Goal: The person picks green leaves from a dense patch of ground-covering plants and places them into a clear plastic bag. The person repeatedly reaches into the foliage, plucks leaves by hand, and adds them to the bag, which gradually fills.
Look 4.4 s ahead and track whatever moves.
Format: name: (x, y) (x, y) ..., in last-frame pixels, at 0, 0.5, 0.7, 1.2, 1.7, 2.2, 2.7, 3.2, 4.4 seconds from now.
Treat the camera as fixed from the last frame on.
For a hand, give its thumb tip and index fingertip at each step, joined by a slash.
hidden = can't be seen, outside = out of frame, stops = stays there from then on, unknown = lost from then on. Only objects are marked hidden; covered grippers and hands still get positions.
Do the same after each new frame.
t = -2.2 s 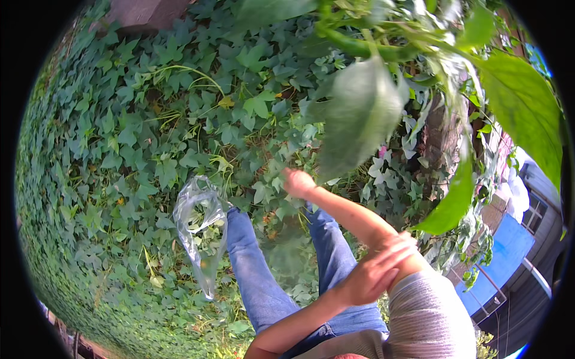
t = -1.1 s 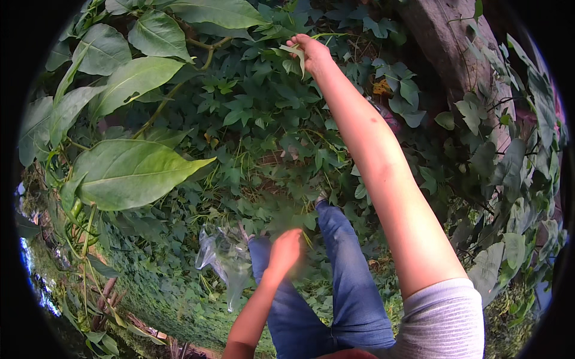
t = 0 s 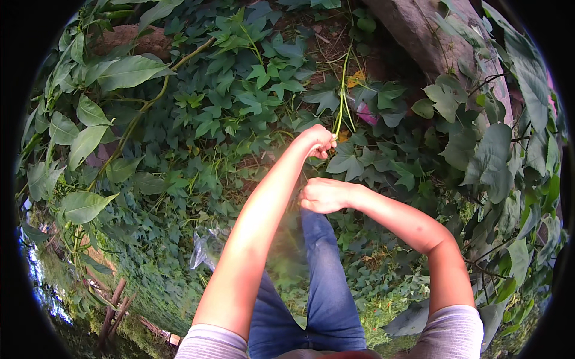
bunch of picked green leaves: hidden hidden hidden (311, 159) (300, 208) (307, 207) (296, 192) (302, 185) hidden
thin green vine stem: (342, 103) (338, 69) (338, 69) hidden hidden hidden hidden hidden hidden
curved vine stem with leaves: (250, 40) (250, 40) (245, 47) (280, 126) (289, 167) (282, 171) (271, 147) (277, 151) (288, 168)
left hand: (335, 136)/(334, 147) (346, 148)/(351, 155) (329, 159)/(332, 159) (271, 149)/(274, 146) (250, 137)/(274, 134) (274, 161)/(280, 170) (277, 165)/(281, 168) (288, 168)/(299, 169) (291, 209)/(290, 209)
right hand: (307, 201)/(314, 201) (252, 56)/(260, 38) (256, 65)/(253, 56) (290, 115)/(293, 121) (292, 183)/(284, 178) (291, 192)/(284, 197) (301, 197)/(310, 196) (296, 187)/(301, 182) (433, 157)/(442, 163)

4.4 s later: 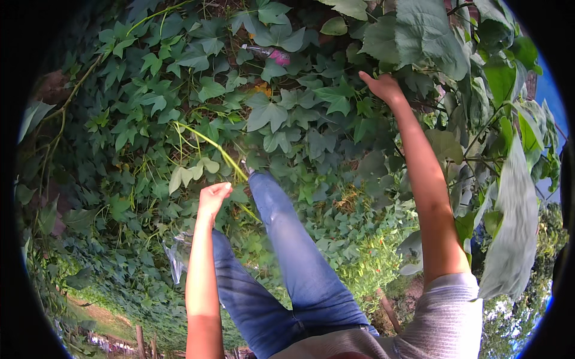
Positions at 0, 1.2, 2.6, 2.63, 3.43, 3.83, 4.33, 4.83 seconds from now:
bunch of picked green leaves: hidden (333, 208) (232, 173) (233, 171) (227, 230) (205, 214) (208, 196) (211, 213)
curved vine stem with leaves: (211, 144) (211, 144) (231, 120) (232, 119) (215, 70) (215, 70) (215, 70) hidden
branching leafy vine: hidden hidden hidden hidden hidden (136, 47) (153, 90) (167, 134)
left hand: (229, 184)/(230, 184) (323, 159)/(328, 160) (208, 133)/(219, 134) (209, 133)/(219, 134) (197, 168)/(201, 177) (132, 58)/(112, 60) (149, 106)/(146, 97) (198, 210)/(199, 198)
right hand: (363, 74)/(377, 78) (326, 194)/(329, 203) (212, 153)/(214, 154) (214, 152)/(216, 154) (223, 217)/(206, 209) (198, 218)/(191, 213) (199, 190)/(196, 178) (189, 180)/(187, 182)

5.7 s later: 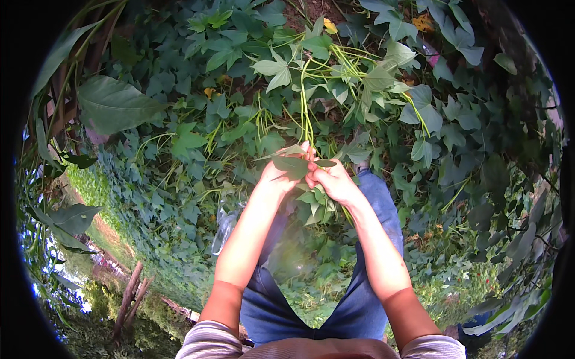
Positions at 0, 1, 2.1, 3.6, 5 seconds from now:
bunch of picked green leaves: (318, 202) (320, 200) (374, 178) (364, 185) (379, 94)
branching leafy vine: (305, 90) (318, 106) (293, 110) (329, 106) (271, 56)
left hand: (302, 143)/(306, 147) (280, 165)/(278, 158) (266, 176)/(262, 171) (345, 130)/(342, 135) (306, 179)/(311, 173)
right hand: (313, 177)/(313, 184) (314, 168)/(311, 170) (352, 158)/(363, 137) (361, 167)/(361, 175) (358, 64)/(351, 53)

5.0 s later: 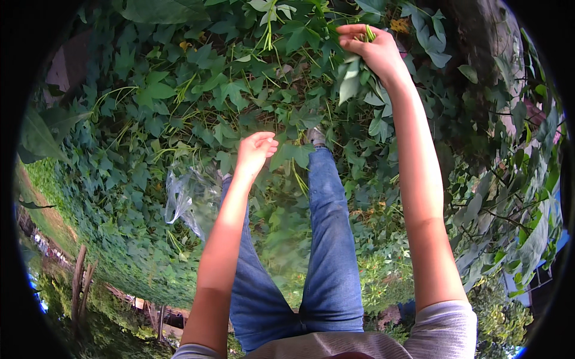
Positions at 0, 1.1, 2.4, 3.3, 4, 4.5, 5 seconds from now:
bunch of picked green leaves: (358, 70) (327, 40) (139, 186) (122, 189) (140, 210) (146, 207) (124, 188)
left hand: (271, 138)/(274, 134) (259, 184)/(263, 177) (230, 250)/(216, 245) (228, 247)/(215, 244) (230, 248)/(217, 244) (231, 245)/(220, 241) (225, 247)/(214, 244)
right hand: (346, 43)/(342, 33) (332, 15)/(323, 13) (132, 186)/(131, 182) (115, 194)/(114, 188) (133, 217)/(136, 209) (140, 210)/(143, 209) (114, 190)/(116, 184)

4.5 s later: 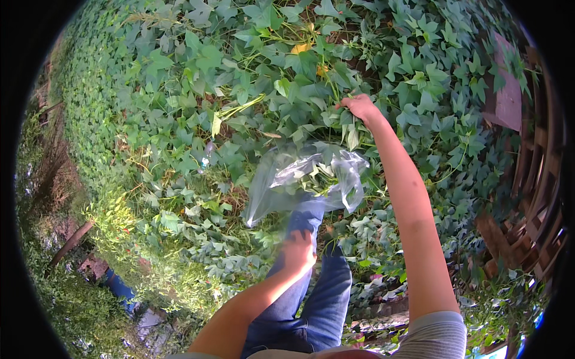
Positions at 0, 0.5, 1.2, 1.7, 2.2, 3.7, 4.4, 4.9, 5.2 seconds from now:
clear plastic bag: (305, 180) (305, 180) (336, 197) (389, 350) outside outside outside (132, 321) (140, 302)
bunch of picked green leaves: (350, 127) (404, 144) (369, 285) outside outside hidden hidden hidden hidden
left hand: (313, 254)/(305, 233) (313, 251)/(304, 230) (302, 268)/(306, 256) outside unknown
right hand: (343, 102)/(339, 104) (412, 128)/(408, 118) (387, 271)/(375, 269) outside (343, 358)/outside outside unknown

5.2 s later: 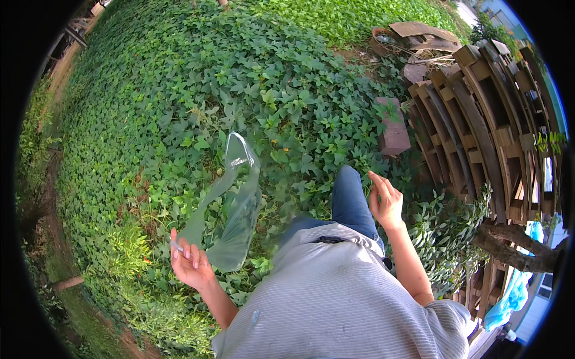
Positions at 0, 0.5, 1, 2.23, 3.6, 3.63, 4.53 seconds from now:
clear plastic bag: (229, 214) (252, 194) (307, 86) outside outside outside outside
left hand: (174, 250)/(174, 228) (193, 227)/(196, 210) (215, 92)/(212, 84) outside outside outside outside
right hand: (379, 187)/(374, 173) (406, 137)/(400, 124) (456, 98)/(454, 88) (405, 103)/(404, 98) (418, 37)/(416, 38) (417, 36)/(416, 37) (380, 6)/(380, 8)

